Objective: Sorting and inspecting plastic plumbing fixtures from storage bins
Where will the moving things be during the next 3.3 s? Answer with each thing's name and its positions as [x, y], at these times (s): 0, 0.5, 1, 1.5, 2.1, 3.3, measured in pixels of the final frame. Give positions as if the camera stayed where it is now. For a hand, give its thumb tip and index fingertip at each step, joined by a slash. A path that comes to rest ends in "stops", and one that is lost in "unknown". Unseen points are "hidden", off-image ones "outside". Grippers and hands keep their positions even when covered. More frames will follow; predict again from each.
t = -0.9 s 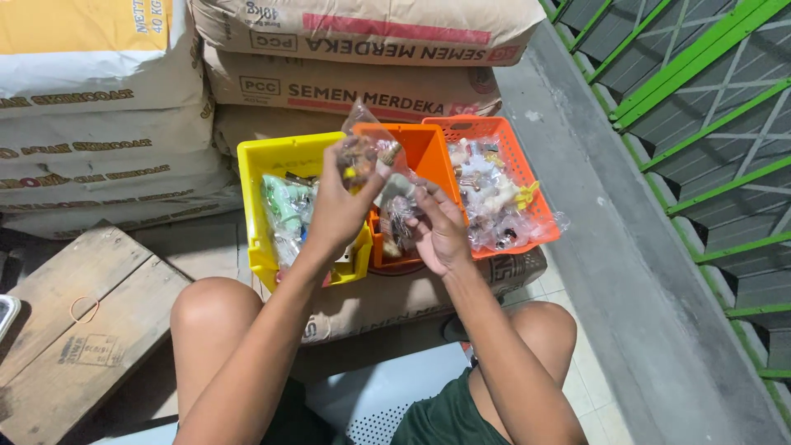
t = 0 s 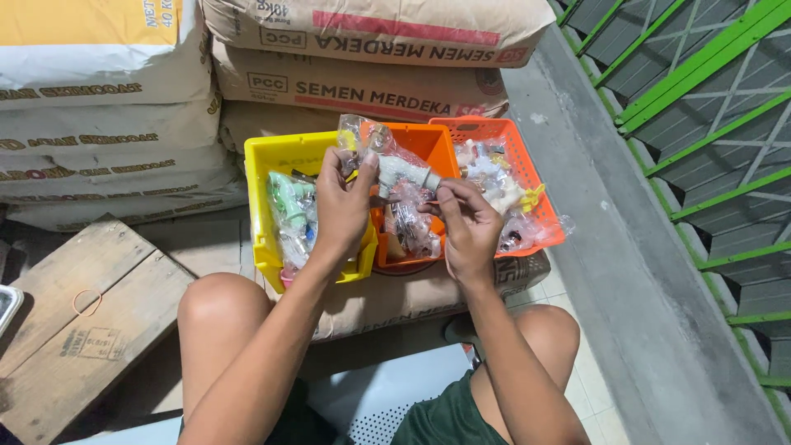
white plastic faucet: [403, 172] [406, 172] [404, 178] [402, 175] [406, 193] [407, 220]
clear plastic bag with brass fitting: [363, 141] [367, 139] [364, 143] [364, 138] [358, 151] [338, 153]
left hand: [365, 155]/[357, 163] [372, 158]/[362, 171] [368, 159]/[358, 173] [366, 154]/[357, 172] [356, 134]/[375, 138] [317, 141]/[332, 138]
right hand: [443, 190]/[440, 184] [439, 187]/[442, 189] [426, 200]/[435, 198] [428, 197]/[439, 177] [449, 199]/[448, 182] [391, 227]/[395, 218]

